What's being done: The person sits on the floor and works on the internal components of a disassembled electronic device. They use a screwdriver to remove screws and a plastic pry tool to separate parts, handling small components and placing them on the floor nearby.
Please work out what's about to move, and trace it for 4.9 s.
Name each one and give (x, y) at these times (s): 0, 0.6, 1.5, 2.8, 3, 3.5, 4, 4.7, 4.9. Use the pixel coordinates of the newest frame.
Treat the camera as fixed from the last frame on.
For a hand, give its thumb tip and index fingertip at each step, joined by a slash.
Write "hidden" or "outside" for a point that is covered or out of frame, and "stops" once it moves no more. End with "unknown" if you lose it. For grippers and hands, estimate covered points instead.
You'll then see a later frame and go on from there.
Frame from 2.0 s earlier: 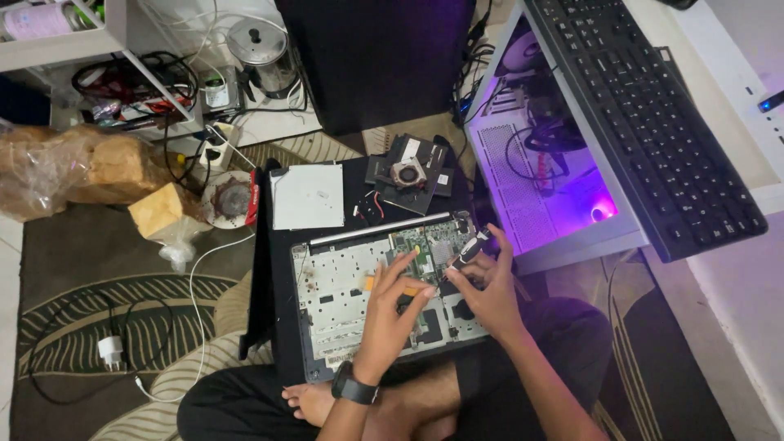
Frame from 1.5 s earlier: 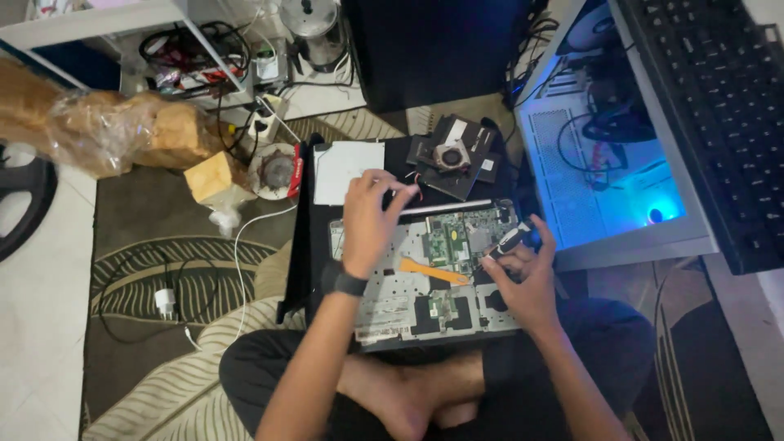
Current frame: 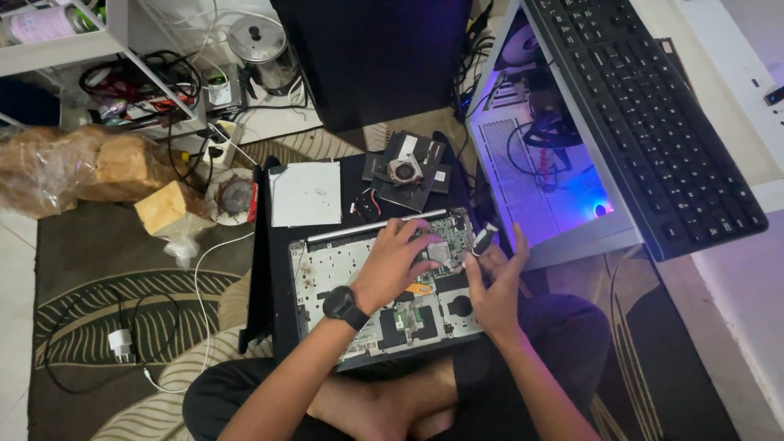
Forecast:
black and white screwdriver: (481, 240) (440, 254) stops
small orange-handled brush: (416, 289) (416, 289) (388, 285) (400, 304) (420, 282) (391, 316) (393, 305) stops
small grey metal plate: (439, 252) (372, 284) (357, 290) (371, 296) (372, 287) stops
left hand: (438, 264)/(435, 244) (370, 288)/(375, 286) (373, 296)/(359, 272) (384, 305)/(373, 271) stops
right hand: (468, 259)/(515, 224) (445, 271)/(462, 238) (401, 311)/(411, 295) (396, 295)/(388, 294) (420, 283)/(419, 277) (395, 370)/(395, 299) (397, 300)/(395, 297) (385, 302)/(379, 306) (382, 299)/(379, 294)

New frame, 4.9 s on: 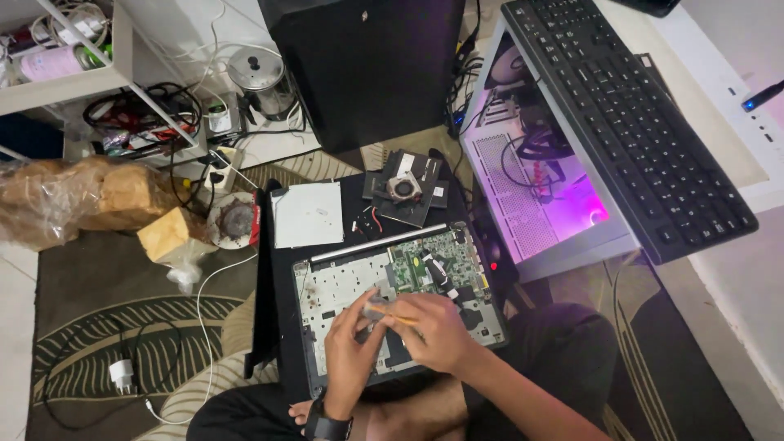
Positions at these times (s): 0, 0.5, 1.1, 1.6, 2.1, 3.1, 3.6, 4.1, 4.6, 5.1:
small orange-handled brush: (398, 318) (398, 316) (394, 340) (393, 344) (425, 343) (428, 400) (422, 404) (462, 381) (432, 417) (433, 435)
small grey metal plate: (376, 309) (375, 310) (375, 317) (376, 321) (351, 308) (380, 395) (364, 388) (392, 415) (402, 405) (403, 406)
left hand: (386, 321)/(376, 289) (383, 324)/(374, 291) (358, 310)/(373, 308) (357, 314)/(373, 314) (338, 311)/(344, 325) (361, 392)/(386, 380) (355, 388)/(357, 378) (396, 422)/(394, 397) (366, 398)/(414, 401) (386, 380)/(416, 356)
right hand: (385, 318)/(381, 313) (390, 319)/(384, 324) (378, 343)/(392, 351) (385, 346)/(386, 352) (424, 344)/(411, 333) (425, 400)/(410, 389) (424, 401)/(409, 401) (456, 382)/(443, 379) (434, 419)/(422, 420) (430, 425)/(417, 420)

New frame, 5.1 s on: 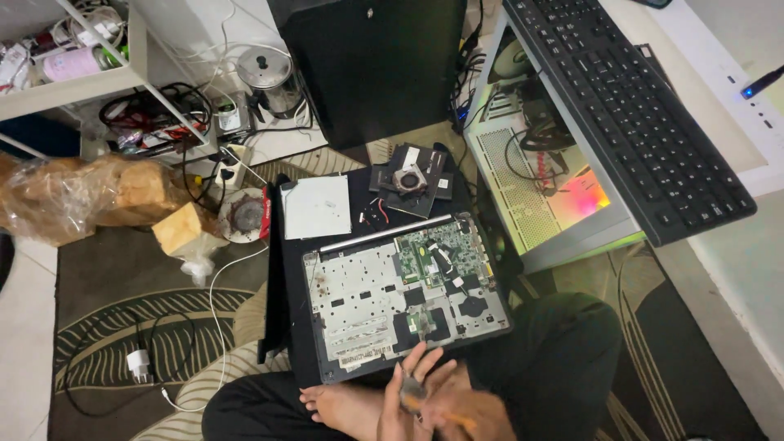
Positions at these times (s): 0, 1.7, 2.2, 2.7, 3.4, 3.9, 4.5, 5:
small orange-handled brush: (441, 413) hidden hidden (439, 400) (438, 401) (438, 402) (547, 347) (535, 341)
small grey metal plate: (412, 391) (402, 402) (400, 401) (404, 395) (393, 416) (395, 403) (400, 266) (405, 166)
left hand: (395, 366)/(424, 344) (379, 370)/(419, 362) (379, 373)/(405, 381) (377, 366)/(421, 358) (364, 380)/(415, 365) (369, 369)/(412, 349) (365, 274)/(342, 237) (424, 176)/(407, 162)
right hand: (439, 403)/(426, 400) (435, 396)/(416, 385) (306, 387)/(301, 392) (445, 395)/(427, 403) (381, 385)/(335, 399) (426, 408)/(409, 404) (541, 355)/(532, 337) (533, 348)/(524, 333)

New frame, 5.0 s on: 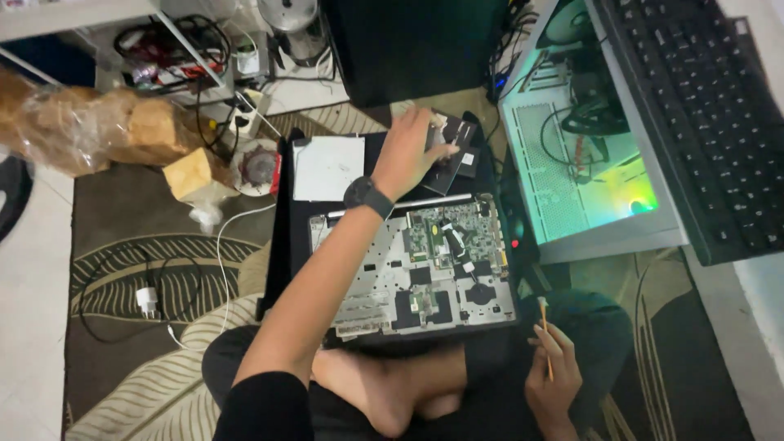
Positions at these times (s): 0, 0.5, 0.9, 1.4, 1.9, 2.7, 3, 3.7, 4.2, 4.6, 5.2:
black and white screwdriver: (454, 243) (454, 243) (454, 243) (454, 250) (370, 320) (555, 208) (553, 179) (542, 178) (521, 190) (518, 187) (527, 190)
small orange-handled brush: (546, 338) (546, 340) (543, 334) (557, 335) (400, 279) stops
left hand: (453, 149)/(436, 131) (457, 152)/(446, 132) (452, 268)/(472, 249) (457, 270)/(459, 256) (373, 335)/(368, 306) (402, 289)/(405, 271) stops
right hand: (543, 345)/(536, 329) (541, 346)/(535, 330) (538, 342)/(535, 326) (538, 348)/(541, 328) (414, 333)/(425, 294) (527, 214)/(581, 188) (527, 183)/(580, 160) (522, 189)/(559, 161) (501, 197)/(530, 172) (499, 195)/(530, 176) (501, 198)/(539, 174)

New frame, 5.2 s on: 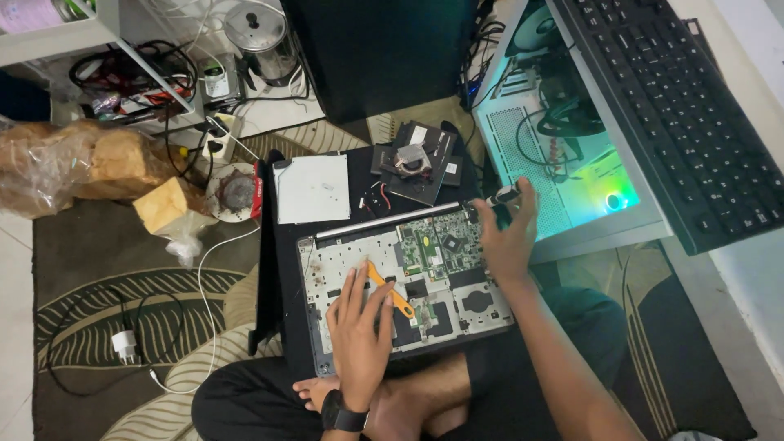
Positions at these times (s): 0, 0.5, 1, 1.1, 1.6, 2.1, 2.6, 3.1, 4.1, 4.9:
black and white screwdriver: (505, 196) (505, 197) (502, 197) (504, 197) (506, 198) (505, 198) (500, 195) (507, 195) (519, 200) (436, 277)
left hand: (389, 302)/(396, 287) (388, 301)/(396, 286) (387, 302)/(395, 288) (388, 302)/(396, 288) (388, 303)/(395, 288) (387, 303)/(395, 289) (387, 302)/(395, 288) (387, 302)/(395, 287) (383, 302)/(389, 286) (403, 320)/(404, 314)
right hand: (481, 206)/(516, 181) (486, 203)/(512, 184) (484, 207)/(520, 184) (480, 209)/(521, 186) (486, 208)/(520, 184) (488, 206)/(521, 186) (482, 206)/(511, 180) (490, 206)/(522, 185) (503, 205)/(544, 191) (426, 291)/(450, 246)

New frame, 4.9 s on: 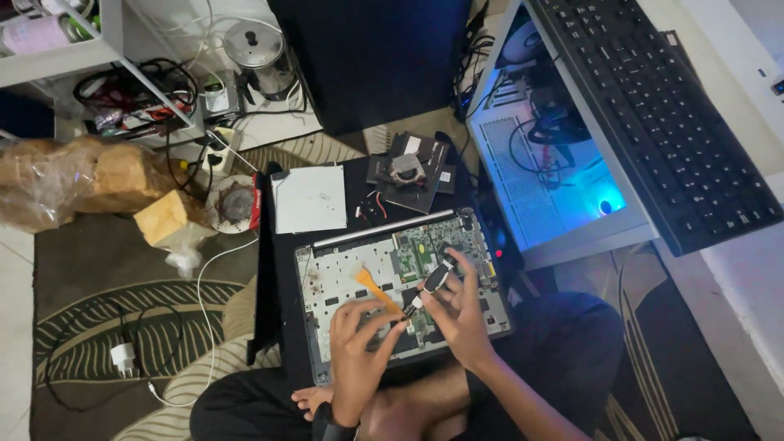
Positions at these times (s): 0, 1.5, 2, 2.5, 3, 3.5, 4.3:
black and white screwdriver: (432, 282) (433, 284) (447, 273) (431, 196) (427, 198) (407, 224) (411, 219)
left hand: (401, 325)/(402, 318) (367, 199)/(361, 199) (355, 230)/(353, 230) (382, 303)/(370, 270) stops
right hand: (424, 296)/(446, 251) (423, 297)/(450, 251) (433, 282)/(468, 241) (416, 210)/(446, 175) (411, 215)/(439, 181) (396, 233)/(397, 212) (397, 231)/(407, 202)

